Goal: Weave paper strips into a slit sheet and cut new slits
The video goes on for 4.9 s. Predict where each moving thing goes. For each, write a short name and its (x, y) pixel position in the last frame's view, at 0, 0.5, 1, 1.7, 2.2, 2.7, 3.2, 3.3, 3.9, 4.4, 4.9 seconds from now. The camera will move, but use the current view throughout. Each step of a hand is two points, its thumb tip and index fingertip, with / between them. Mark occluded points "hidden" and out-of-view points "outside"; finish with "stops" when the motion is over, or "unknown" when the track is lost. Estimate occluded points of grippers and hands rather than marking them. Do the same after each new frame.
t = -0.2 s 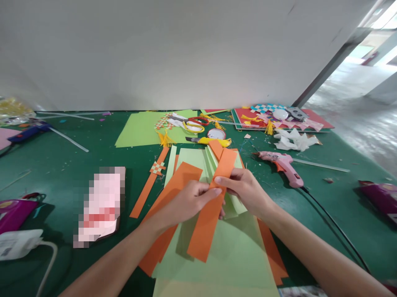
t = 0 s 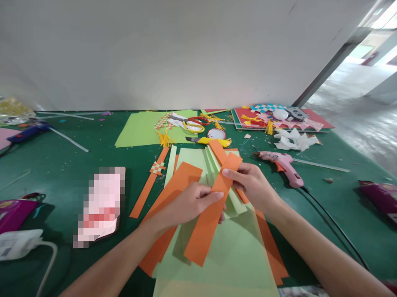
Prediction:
folded orange paper strip: (215, 206) (210, 214) (209, 216) (206, 217) (204, 215) (204, 221) (204, 223) (204, 223) (215, 201) (214, 180) (217, 172)
right hand: (222, 171)/(230, 180) (217, 176)/(222, 183) (224, 170)/(232, 179) (222, 171)/(227, 179) (218, 191)/(220, 193) (229, 176)/(235, 179) (230, 168)/(230, 173) (233, 163)/(234, 170) (215, 178)/(222, 188) (216, 176)/(226, 190) (218, 172)/(227, 185)

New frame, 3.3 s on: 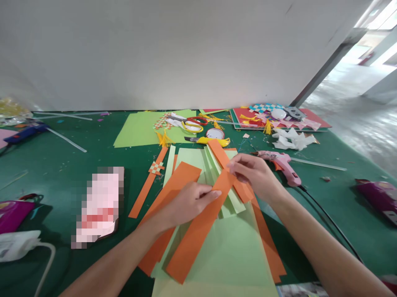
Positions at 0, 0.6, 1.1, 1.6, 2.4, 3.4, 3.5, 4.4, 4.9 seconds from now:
folded orange paper strip: (202, 223) (213, 201) (212, 180) (215, 171) (213, 167) (208, 166) (208, 166) (196, 155) (229, 164)
left hand: (221, 191)/(199, 198) (210, 174)/(194, 188) (211, 176)/(195, 190) (214, 179)/(199, 193) (214, 179)/(199, 192) (213, 178)/(196, 190) (213, 178)/(196, 190) (201, 167)/(186, 183) (200, 167)/(202, 176)
right hand: (231, 162)/(232, 170) (213, 178)/(220, 188) (214, 176)/(223, 189) (216, 172)/(225, 185) (214, 176)/(226, 188) (210, 185)/(225, 194) (210, 185)/(225, 194) (217, 181)/(222, 195) (232, 159)/(240, 171)

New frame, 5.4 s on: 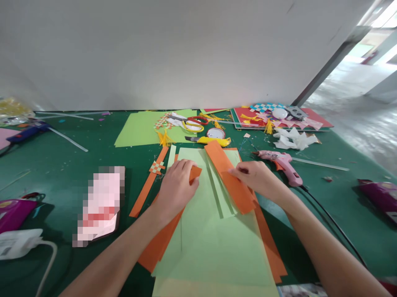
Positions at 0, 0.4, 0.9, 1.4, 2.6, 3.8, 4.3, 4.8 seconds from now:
folded orange paper strip: (230, 176) (229, 176) (228, 176) (242, 205) stops
orange paper sheet: (167, 229) (167, 229) (167, 228) (171, 218) (211, 176) (217, 185) (212, 183) (211, 186)
orange paper sheet: (151, 263) (151, 263) (147, 261) (160, 244) (207, 236) stops
left hand: (195, 176)/(197, 169) (193, 177)/(198, 170) (189, 175)/(197, 168) (190, 165)/(197, 158) (204, 166)/(195, 181) (211, 176)/(208, 182) (213, 175)/(205, 184) (211, 172)/(212, 176)
right hand: (230, 170)/(246, 180) (230, 168)/(232, 174) (224, 173)/(227, 179) (225, 170)/(224, 174) (220, 168)/(230, 183) (219, 175)/(220, 175) (214, 178)/(215, 175) (217, 176)/(214, 175)

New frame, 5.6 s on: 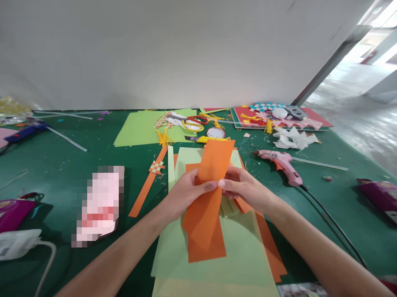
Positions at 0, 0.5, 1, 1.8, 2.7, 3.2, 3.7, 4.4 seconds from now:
orange paper sheet: (209, 187) (211, 181) (209, 184) (210, 186) (212, 183) (217, 187) (216, 194) (215, 200)
left hand: (220, 183)/(218, 176) (212, 175)/(206, 182) (212, 175)/(208, 177) (213, 178)/(208, 178) (218, 194)/(220, 173) (226, 198)/(227, 181) (230, 199)/(230, 188) (228, 196)/(228, 204)
right hand: (216, 182)/(211, 181) (218, 178)/(217, 178) (216, 178)/(217, 176) (219, 175)/(221, 177) (222, 169)/(215, 171) (216, 173)/(213, 178) (214, 178)/(213, 181) (216, 176)/(220, 183)

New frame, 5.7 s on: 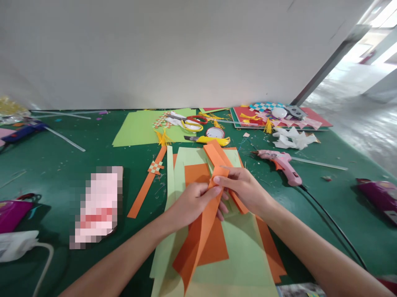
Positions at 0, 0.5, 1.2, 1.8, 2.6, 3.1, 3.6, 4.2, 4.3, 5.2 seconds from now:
orange paper sheet: (204, 221) (203, 222) (203, 223) (205, 222) (206, 223) (209, 219) (212, 213) (214, 206) (215, 204) (218, 194)
left hand: (224, 186)/(226, 202) (225, 187)/(226, 206) (226, 189)/(228, 210) (225, 189)/(232, 211) (222, 186)/(234, 208) (225, 192)/(233, 217) stops
right hand: (216, 177)/(218, 190) (219, 174)/(219, 186) (218, 174)/(216, 179) (219, 173)/(217, 180) (213, 178)/(214, 188) (218, 173)/(217, 180) (217, 175)/(220, 186) (216, 178)/(218, 191) (217, 176)/(219, 189) (214, 180)/(215, 191)

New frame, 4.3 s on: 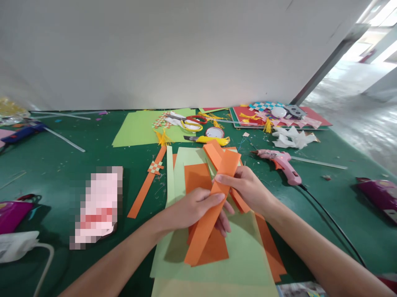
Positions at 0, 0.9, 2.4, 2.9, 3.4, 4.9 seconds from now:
orange paper sheet: (215, 204) (217, 194) (229, 171) (233, 165) (237, 158) (233, 151)
left hand: (225, 194)/(232, 217) (223, 192)/(231, 215) (224, 192)/(230, 216) (225, 194)/(230, 215) (225, 193)/(231, 214) (217, 183)/(211, 210)

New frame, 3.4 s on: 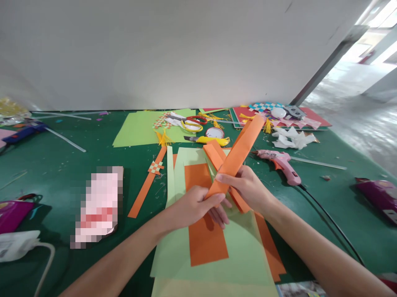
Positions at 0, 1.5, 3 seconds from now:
orange paper sheet: (236, 158) (233, 151) (224, 154)
left hand: (225, 193)/(230, 213) (217, 183)/(211, 209) (214, 181)/(203, 211)
right hand: (216, 176)/(218, 186) (216, 175)/(220, 185) (212, 191)/(214, 196)

